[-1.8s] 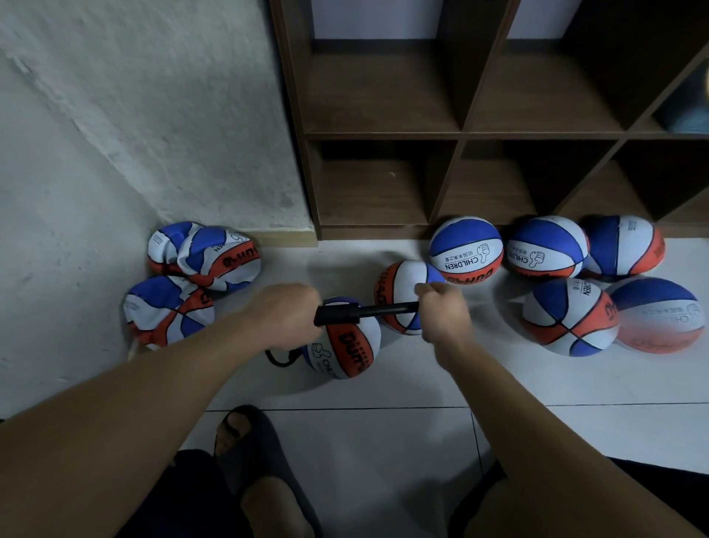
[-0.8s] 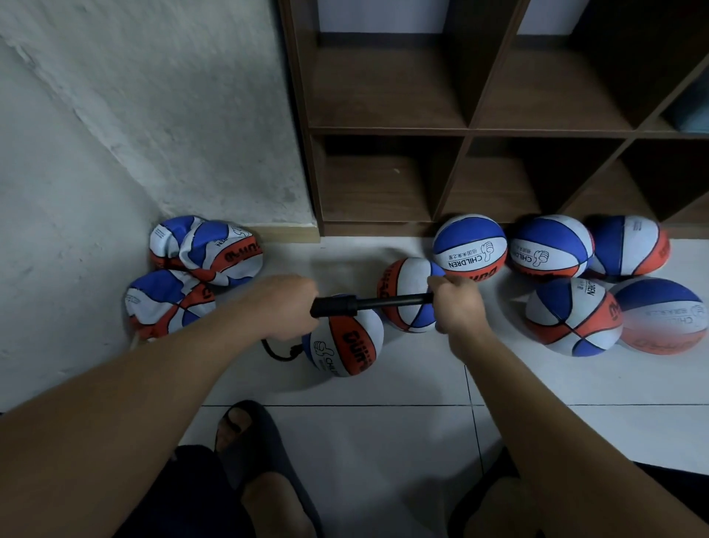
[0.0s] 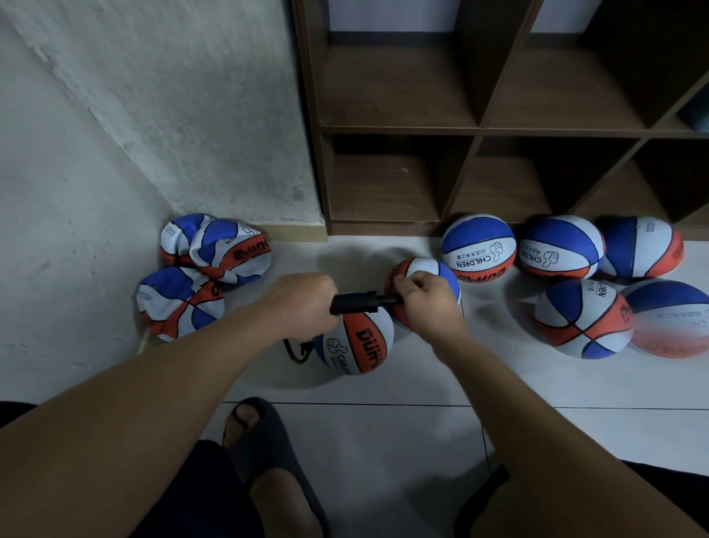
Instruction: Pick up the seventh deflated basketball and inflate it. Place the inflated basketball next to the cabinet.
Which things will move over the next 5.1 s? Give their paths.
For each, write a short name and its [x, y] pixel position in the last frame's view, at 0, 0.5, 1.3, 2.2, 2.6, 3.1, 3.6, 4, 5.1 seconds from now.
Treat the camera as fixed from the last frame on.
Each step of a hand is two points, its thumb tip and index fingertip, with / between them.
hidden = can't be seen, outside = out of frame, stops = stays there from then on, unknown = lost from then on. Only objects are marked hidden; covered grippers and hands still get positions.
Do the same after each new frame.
black hand pump with hose: [345, 303] [354, 303] [300, 293] [338, 323] [346, 323] [349, 239] [351, 210] [347, 218] [301, 220]
red, white and blue basketball: [353, 335] [353, 335] [344, 334] [381, 363] [383, 365] [435, 384] [504, 330] [497, 311] [499, 313]
red, white and blue basketball: [423, 293] [423, 293] [423, 293] [423, 293] [423, 293] [423, 293] [423, 293] [423, 293] [405, 244]
left hand: [328, 314]/[320, 321] [337, 314]/[330, 317] [295, 312]/[278, 315] [356, 352]/[347, 347] [355, 356]/[343, 353] [351, 278]/[343, 269] [355, 251]/[353, 243] [347, 255]/[346, 247] [300, 246]/[294, 241]
right hand: [402, 276]/[401, 296] [404, 275]/[397, 292] [369, 284]/[349, 293] [364, 380]/[382, 323] [365, 405]/[383, 322] [419, 428]/[427, 339] [486, 364]/[508, 287] [474, 335]/[504, 266] [393, 258]/[404, 210]

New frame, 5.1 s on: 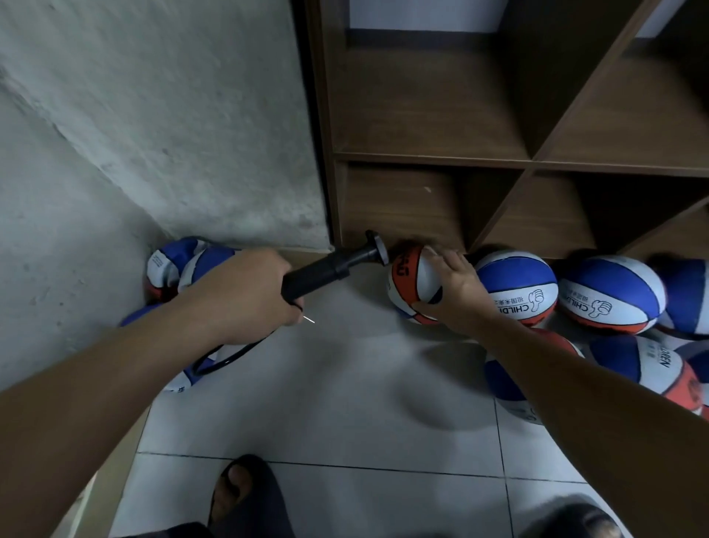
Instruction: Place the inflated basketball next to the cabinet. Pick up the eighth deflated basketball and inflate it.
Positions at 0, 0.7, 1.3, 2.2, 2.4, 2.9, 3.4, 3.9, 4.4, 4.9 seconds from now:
black hand pump with hose: [307, 278] [207, 268] [87, 289] [242, 245] [269, 261] [315, 293] [328, 296] [344, 318] [335, 328] [337, 356]
deflated red, white and blue basketball: [211, 266] [211, 266] [205, 284] [324, 367] [338, 380] [366, 377] [361, 389] [361, 413] [379, 430] [379, 454]
left hand: [304, 311]/[297, 305] [211, 315]/[194, 302] [85, 328]/[74, 321] [255, 300]/[257, 288] [283, 315]/[280, 300] [326, 327]/[318, 325] [328, 327]/[320, 321] [335, 347]/[324, 344] [337, 363]/[321, 354] [337, 382]/[323, 375]
right hand: [414, 305]/[429, 248] [346, 321]/[345, 279] [200, 289]/[204, 234] [307, 364]/[337, 303] [327, 382]/[363, 319] [344, 365]/[369, 313] [339, 365]/[364, 339] [331, 379]/[353, 354] [349, 403]/[380, 351] [372, 434]/[370, 387]

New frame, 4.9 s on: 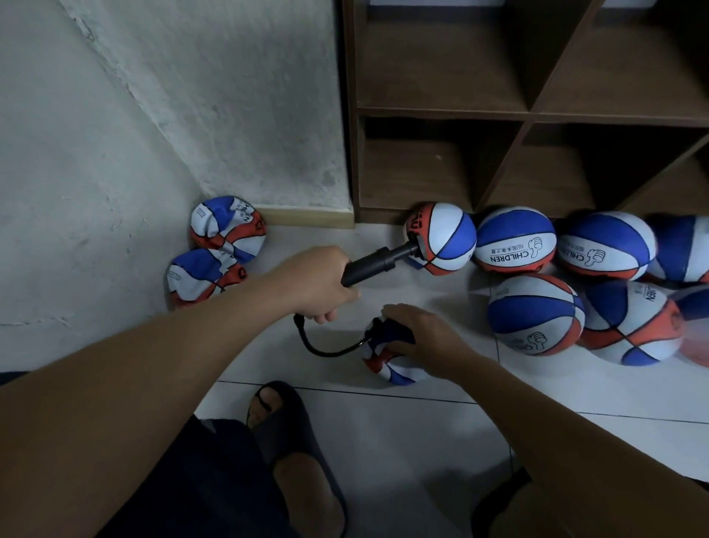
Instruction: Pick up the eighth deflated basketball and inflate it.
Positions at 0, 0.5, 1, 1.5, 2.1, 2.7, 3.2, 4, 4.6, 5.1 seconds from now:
black hand pump with hose: [360, 270] [359, 285] [354, 303] [360, 302] [350, 290] [370, 298] [349, 292] [367, 293] [360, 290] [363, 298]
deflated red, white and blue basketball: [394, 351] [373, 318] stops
left hand: [360, 290]/[348, 287] [358, 304]/[346, 298] [351, 321]/[337, 316] [360, 308]/[344, 310] [339, 295]/[331, 298] [348, 301]/[350, 299] [339, 294]/[332, 297] [363, 298]/[352, 299] [343, 293]/[340, 295] [348, 300]/[346, 301]
right hand: [387, 347]/[386, 312] [430, 278]/[415, 286] [426, 269]/[428, 297] [432, 279]/[422, 298] [461, 262]/[451, 277] [423, 273]/[415, 298] [461, 272]/[458, 292] [416, 269]/[412, 295] [436, 264]/[424, 288] [410, 273]/[404, 299]

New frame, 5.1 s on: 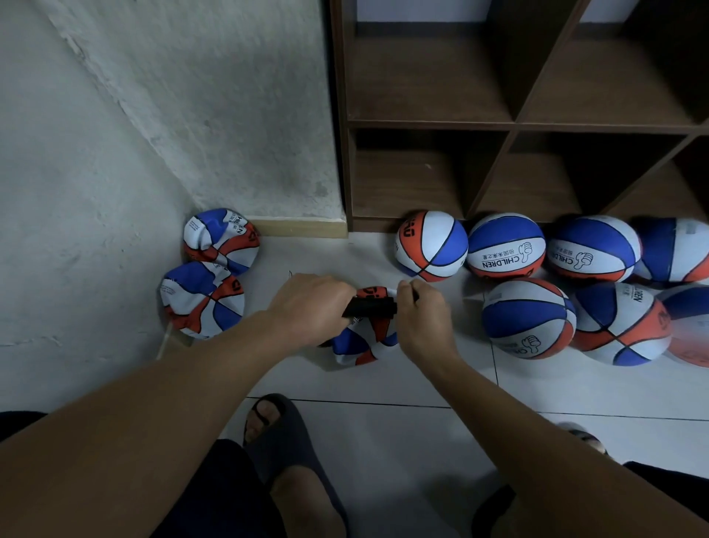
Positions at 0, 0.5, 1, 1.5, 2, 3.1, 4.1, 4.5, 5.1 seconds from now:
black hand pump with hose: [359, 307] [355, 307] [360, 312] [355, 304] [364, 313] [361, 310] [360, 314] [342, 299] [361, 315]
left hand: [344, 309]/[342, 311] [341, 311]/[335, 315] [345, 316]/[346, 314] [342, 308]/[334, 313] [346, 320]/[345, 318] [346, 315]/[341, 316] [343, 321]/[342, 317] [330, 305]/[320, 312] [343, 322]/[343, 320]
right hand: [405, 282]/[399, 307] [439, 277]/[433, 302] [405, 285]/[399, 310] [447, 276]/[439, 294] [406, 288]/[400, 313] [403, 283]/[398, 309] [405, 286]/[398, 310] [458, 266]/[454, 286] [401, 287]/[397, 312]

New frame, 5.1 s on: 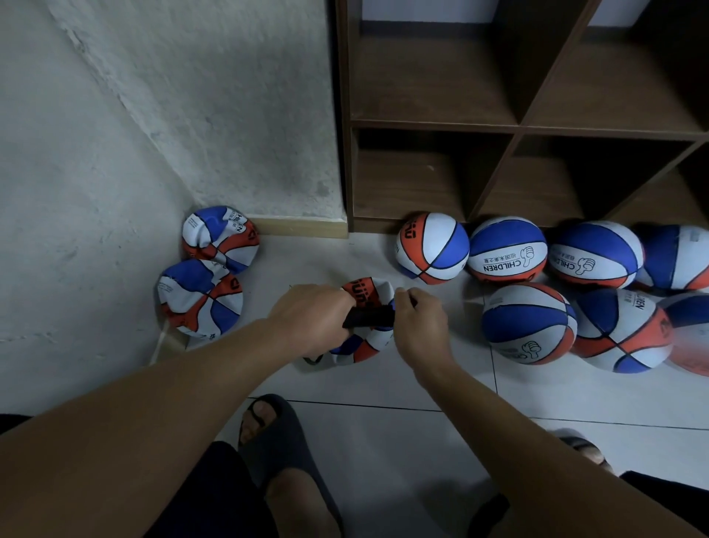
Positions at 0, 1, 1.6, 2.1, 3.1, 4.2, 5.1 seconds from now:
black hand pump with hose: [360, 317] [358, 323] [343, 311] [359, 324] [361, 329] [357, 333] [361, 322]
left hand: [342, 324]/[342, 322] [337, 329]/[335, 326] [325, 316]/[320, 318] [337, 328]/[334, 325] [342, 334]/[336, 335] [339, 336]/[333, 336] [340, 328]/[335, 330]
right hand: [402, 289]/[397, 315] [399, 298]/[393, 322] [447, 292]/[449, 300] [396, 303]/[388, 322] [401, 309]/[395, 330] [397, 307]/[391, 335] [406, 292]/[399, 321]

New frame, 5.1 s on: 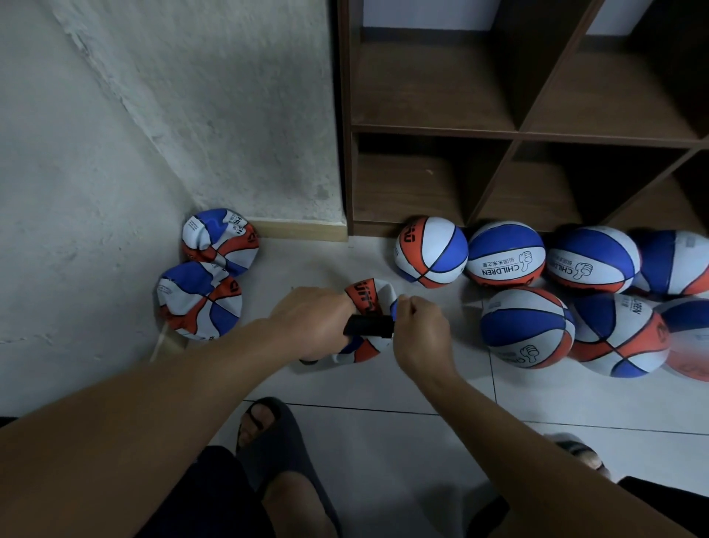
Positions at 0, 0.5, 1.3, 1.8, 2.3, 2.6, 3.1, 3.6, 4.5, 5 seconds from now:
black hand pump with hose: [360, 325] [344, 312] [358, 327] [349, 312] [360, 324] [360, 313] [352, 318] [361, 319] [362, 323] [345, 312]
left hand: [339, 331]/[335, 334] [326, 322]/[318, 323] [341, 333]/[334, 334] [334, 323]/[325, 322] [341, 332]/[334, 331] [345, 322]/[336, 326] [335, 327]/[328, 329] [346, 330]/[339, 330] [345, 333]/[338, 334] [331, 322]/[321, 325]
right hand: [405, 295]/[398, 324] [437, 286]/[437, 309] [398, 295]/[395, 327] [451, 286]/[451, 300] [398, 292]/[392, 321] [414, 283]/[415, 307] [419, 284]/[417, 309] [401, 290]/[399, 315] [403, 290]/[398, 314] [456, 282]/[458, 295]

